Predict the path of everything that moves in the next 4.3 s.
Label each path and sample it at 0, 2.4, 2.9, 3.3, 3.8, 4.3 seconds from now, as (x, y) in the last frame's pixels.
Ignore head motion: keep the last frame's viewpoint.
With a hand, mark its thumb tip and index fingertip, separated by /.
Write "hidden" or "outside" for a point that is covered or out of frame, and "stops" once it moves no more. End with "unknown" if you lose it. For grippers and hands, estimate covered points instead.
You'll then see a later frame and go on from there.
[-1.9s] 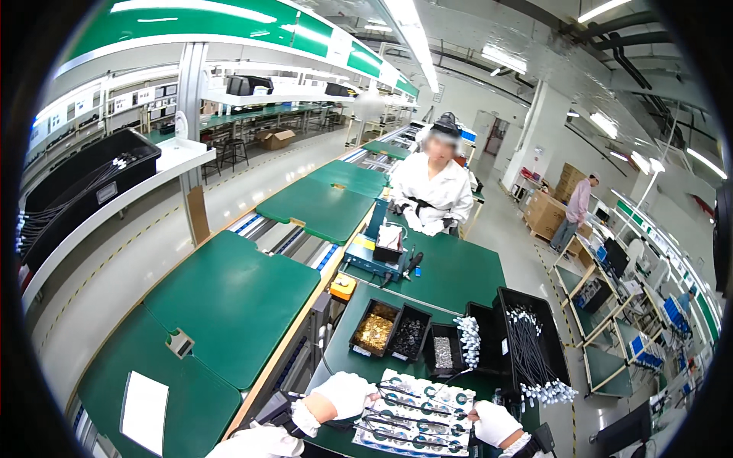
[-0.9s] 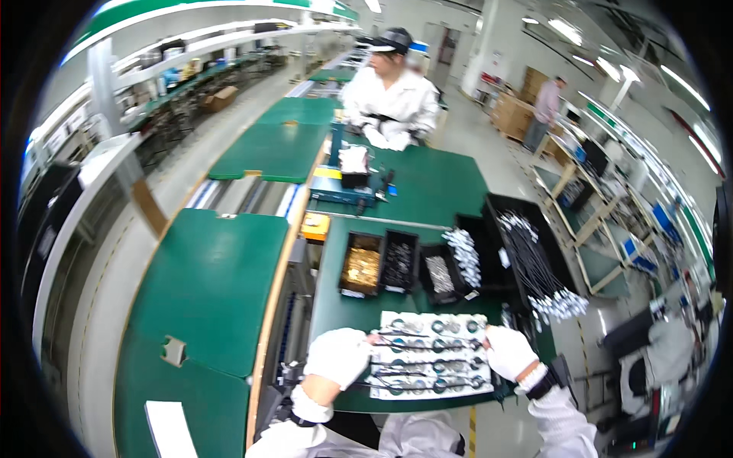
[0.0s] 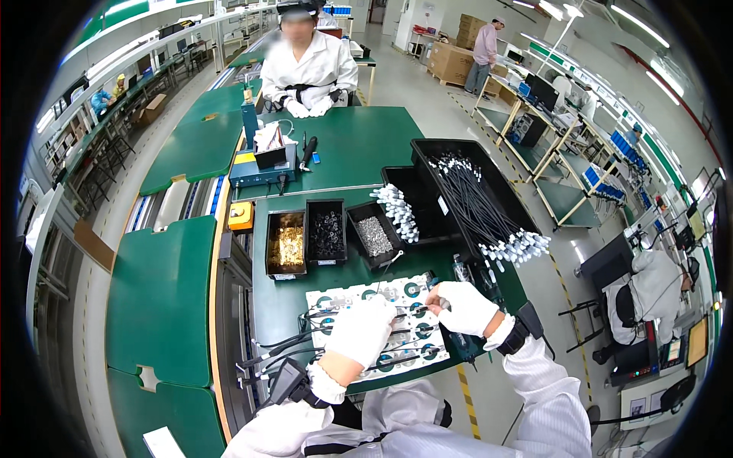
black cable with ring terminal: hidden hidden hidden hidden (364, 285) (383, 278)
right hand: (432, 308)/(430, 301) (420, 308)/(411, 297) (413, 289)/(420, 288) (414, 289)/(417, 287) (415, 289)/(415, 284) (413, 291)/(410, 287)

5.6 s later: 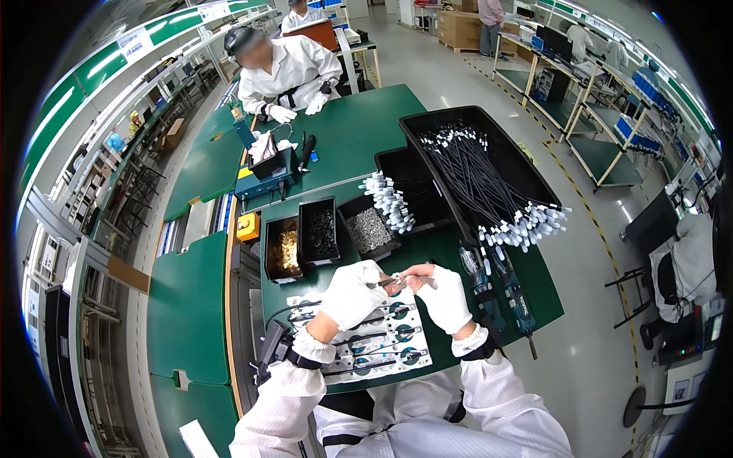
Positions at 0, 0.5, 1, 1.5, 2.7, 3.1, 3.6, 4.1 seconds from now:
left hand: (397, 291)/(388, 287) (395, 289)/(385, 284) (382, 276)/(385, 266) (382, 286)/(387, 278) (398, 292)/(393, 288) (397, 287)/(397, 287) (400, 290)/(399, 283) (404, 291)/(401, 287)
right hand: (406, 279)/(402, 273) (405, 278)/(404, 278) (405, 282)/(405, 273) (415, 284)/(405, 279) (422, 282)/(408, 279) (422, 284)/(411, 279) (422, 283)/(412, 278) (416, 285)/(424, 282)

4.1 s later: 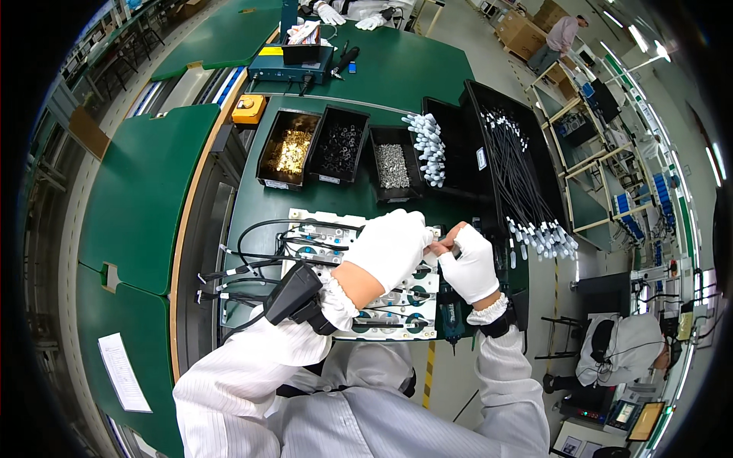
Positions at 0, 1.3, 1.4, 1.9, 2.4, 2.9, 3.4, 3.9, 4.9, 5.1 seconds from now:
battery pack with blue cells and white holders: (362, 277) (362, 277) (362, 277) (362, 277) (362, 277) (362, 277) (362, 277) (362, 277) (358, 282) (358, 246)
black cable with ring terminal: (289, 221) (294, 224) (292, 224) (294, 221) (294, 218) (303, 223) (304, 219) (304, 219) (305, 220) hidden
teal electric screwdriver: (451, 314) (546, 214) (547, 207) (548, 249) (549, 254) (458, 260) (471, 286) stops
left hand: (424, 249)/(420, 243) (428, 249)/(427, 245) (428, 249)/(427, 243) (429, 271)/(427, 262) (428, 269)/(434, 261) (269, 235)/(259, 233) (227, 233)/(236, 210) (275, 274)/(268, 241) (260, 203)/(291, 210) (281, 200)/(299, 211)
right hand: (435, 247)/(446, 248) (516, 241)/(474, 221) (508, 235)/(470, 217) (521, 279)/(474, 247) (484, 265)/(467, 239) (442, 292)/(461, 283) (435, 300)/(437, 288) (430, 316)/(434, 312) (415, 276)/(433, 276) (411, 229)/(428, 247)

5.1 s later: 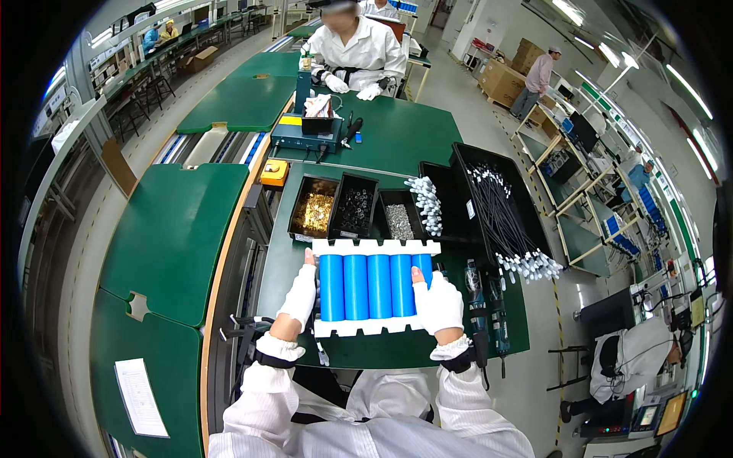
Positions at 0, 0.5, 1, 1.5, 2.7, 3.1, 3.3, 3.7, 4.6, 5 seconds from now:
battery pack with blue cells and white holders: (372, 287) (369, 274) (379, 327) stops
teal electric screwdriver with taped grip: (499, 315) (499, 315) (499, 315) (496, 308) (386, 211) (402, 234) (388, 252) (394, 286) (458, 377) (443, 373)
left hand: (308, 250)/(319, 262) (319, 291)/(312, 302) (314, 316)/(318, 325) (239, 295)/(236, 301) (282, 337)/(265, 324) (320, 315)/(317, 297) (320, 320)/(326, 299) (319, 336)/(339, 308) (318, 358)/(336, 335) (323, 359)/(334, 344)
right hand: (414, 268)/(429, 284) (417, 304)/(421, 298) (428, 303)/(429, 323) (490, 327)/(499, 327) (384, 269)/(328, 240) (395, 288)/(354, 243) (376, 299)/(336, 266) (349, 319)/(338, 285) (376, 346)/(354, 363) (357, 358)/(357, 368)

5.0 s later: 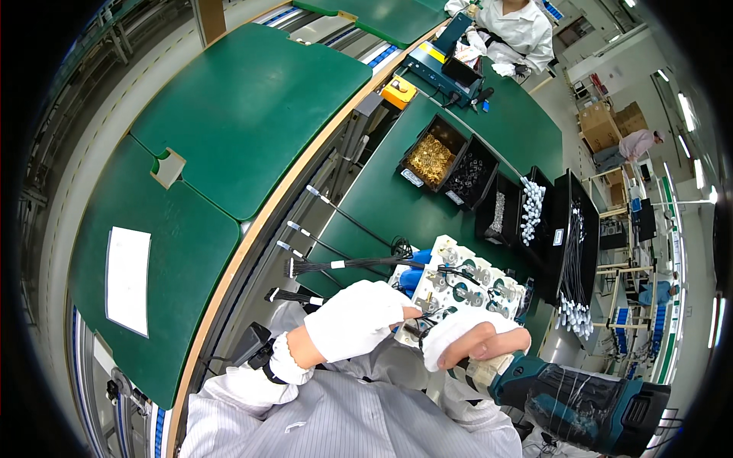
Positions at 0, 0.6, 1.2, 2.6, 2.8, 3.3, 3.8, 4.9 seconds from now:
teal electric screwdriver with taped grip: (567, 401) (599, 387) (530, 331) stops
left hand: (397, 323)/(418, 313) (419, 323)/(423, 312) (415, 311)/(407, 306) (406, 324)/(394, 321) (425, 295)/(417, 294) (438, 269)/(438, 261) (437, 262)/(446, 253) (431, 258)/(427, 248)
right hand: (468, 350)/(458, 358) (565, 390)/(589, 370) (525, 343)/(533, 338) (415, 355)/(423, 349) (412, 341)/(419, 336) (462, 270)/(462, 265) (467, 267)/(464, 262) (468, 274)/(472, 264)

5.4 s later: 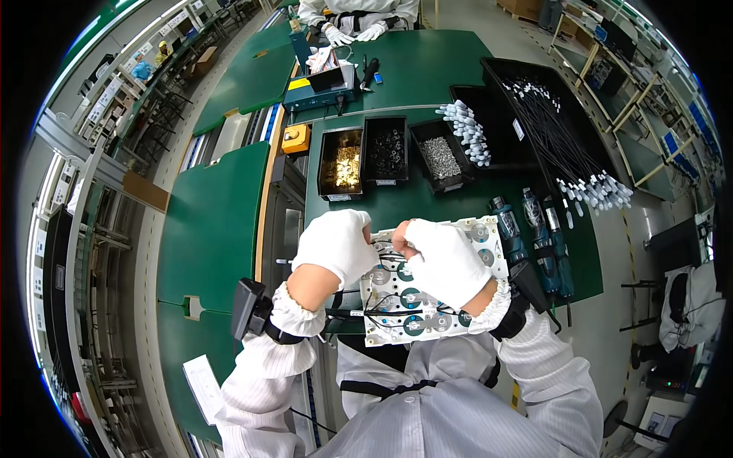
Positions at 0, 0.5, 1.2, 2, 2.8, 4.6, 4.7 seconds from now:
left hand: (365, 252)/(359, 246) (368, 256)/(366, 248) (366, 253)/(366, 253) (367, 233)/(359, 243) (373, 219)/(359, 230) unknown
right hand: (414, 251)/(403, 246) (409, 249)/(403, 245) (390, 253)/(387, 248) (384, 270)/(384, 262) (377, 283)/(379, 274) (471, 341)/(477, 337) (477, 341)/(485, 335)

